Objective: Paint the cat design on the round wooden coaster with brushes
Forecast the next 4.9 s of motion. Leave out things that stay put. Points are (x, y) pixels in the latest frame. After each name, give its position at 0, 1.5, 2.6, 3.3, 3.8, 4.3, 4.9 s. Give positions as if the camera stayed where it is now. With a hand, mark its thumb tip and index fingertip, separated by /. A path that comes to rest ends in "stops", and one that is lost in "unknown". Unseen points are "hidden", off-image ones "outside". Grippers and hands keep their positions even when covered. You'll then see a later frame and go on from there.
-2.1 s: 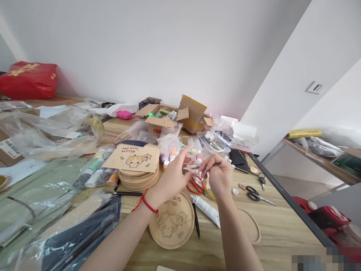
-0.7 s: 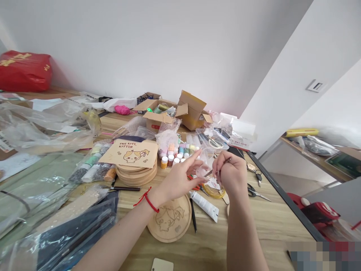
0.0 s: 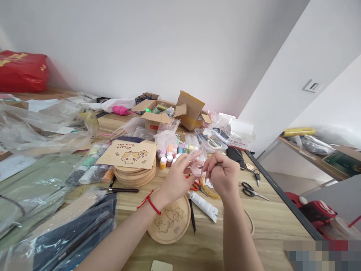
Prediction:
small clear cup of pink paint: (196, 169) (195, 171) (192, 169) (190, 169) stops
thin metal stirring tool: (201, 168) (207, 164) (205, 164) (200, 165) (196, 168) stops
left hand: (201, 173)/(201, 154) (197, 178)/(199, 159) (196, 175)/(196, 154) (194, 174)/(195, 151) (192, 173)/(196, 154) (191, 165)/(187, 153) (193, 168)/(187, 156)
right hand: (214, 173)/(210, 175) (207, 170)/(203, 174) stops

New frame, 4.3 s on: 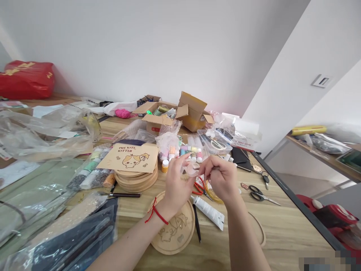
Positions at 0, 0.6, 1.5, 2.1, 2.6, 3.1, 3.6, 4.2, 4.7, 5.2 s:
thin metal stirring tool: (197, 169) (197, 171) (212, 167) (201, 169) (197, 169) (206, 167) (199, 171) (196, 171) (212, 173) (196, 176)
left hand: (194, 169)/(189, 155) (196, 172)/(190, 159) (197, 174)/(191, 155) (199, 176)/(195, 149) (200, 176)/(194, 149) (201, 177)/(197, 164) (199, 176)/(201, 162) (195, 172)/(196, 163) (196, 163)/(196, 174) (193, 161)/(188, 179)
right hand: (212, 175)/(208, 180) (211, 175)/(206, 179) (212, 174)/(208, 177) (217, 172)/(214, 173) (211, 171)/(210, 174) (212, 174)/(211, 176) (212, 173)/(211, 176) (213, 174)/(213, 179) (214, 182)/(206, 184) (211, 180)/(207, 185)

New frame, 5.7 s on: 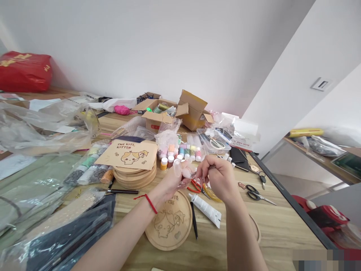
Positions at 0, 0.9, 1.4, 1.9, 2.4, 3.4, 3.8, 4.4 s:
small clear cup of pink paint: (187, 172) (184, 174) (182, 173) (183, 174) (186, 172) (193, 169) (188, 158) (184, 152)
thin metal stirring tool: (193, 175) (189, 175) (186, 176) (188, 176) (191, 176) (198, 166) (197, 154) (200, 151)
left hand: (193, 163)/(189, 175) (192, 166)/(187, 176) (191, 167)/(189, 176) (191, 167)/(188, 177) (191, 158)/(189, 174) (196, 175)/(197, 160) (190, 162)/(193, 152) (187, 156)/(186, 147)
right hand: (209, 176)/(205, 179) (203, 177)/(201, 185) (203, 177)/(199, 183) (203, 177)/(199, 184) (207, 176)/(203, 180) (213, 171)/(209, 167) (207, 154)/(202, 149) (208, 157)/(208, 156)

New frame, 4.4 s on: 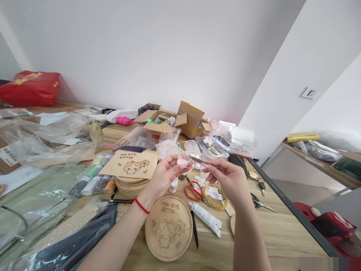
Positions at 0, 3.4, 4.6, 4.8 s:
thin metal stirring tool: (197, 160) (186, 153) (195, 167) (193, 169)
left hand: (186, 165)/(185, 156) (183, 165)/(182, 152) (188, 173)/(182, 158) (191, 175)/(183, 160)
right hand: (205, 165)/(205, 164) (215, 231)/(213, 216) (209, 171)/(206, 172) (204, 171)/(201, 172)

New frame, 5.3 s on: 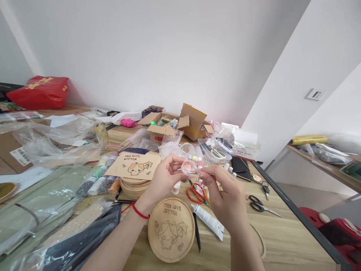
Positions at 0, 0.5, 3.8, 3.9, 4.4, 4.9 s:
small clear cup of pink paint: (188, 167) (191, 172) (182, 176) stops
thin metal stirring tool: (193, 173) (198, 175) (195, 166) (195, 166) (197, 164) (191, 164)
dark brown paintbrush: (122, 202) (122, 202) hidden (136, 200) (164, 162) (172, 164)
left hand: (193, 176)/(185, 164) (196, 180)/(193, 170) (132, 204)/(141, 200) (138, 199)/(144, 192) (174, 161)/(174, 159) (184, 164)/(186, 155)
right hand: (206, 173)/(197, 174) (207, 169)/(203, 175) (187, 169)/(184, 170) (187, 168)/(184, 168) (190, 167)/(185, 168) (184, 167)/(185, 168)

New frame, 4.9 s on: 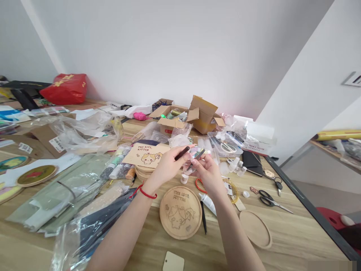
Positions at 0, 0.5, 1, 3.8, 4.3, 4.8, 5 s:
small clear cup of pink paint: (189, 166) (183, 172) (181, 170) (181, 166) (184, 167) (187, 174) (186, 175)
thin metal stirring tool: (199, 155) (184, 164) (182, 165) (181, 157) (183, 156) (174, 151) (175, 153)
dark brown paintbrush: (180, 154) (178, 155) (170, 151) (164, 148) (166, 148) (154, 145) (154, 145)
left hand: (192, 155)/(194, 147) (192, 162)/(193, 161) (187, 153)/(187, 155) (184, 147)/(185, 153) (183, 147)/(186, 153) (172, 142)/(172, 144) (171, 142)/(173, 145)
right hand: (192, 158)/(193, 159) (182, 167)/(186, 167) (186, 164)/(185, 164) (202, 192)/(203, 181) (178, 174)/(183, 167) (183, 180)/(184, 172) (181, 182)/(181, 173)

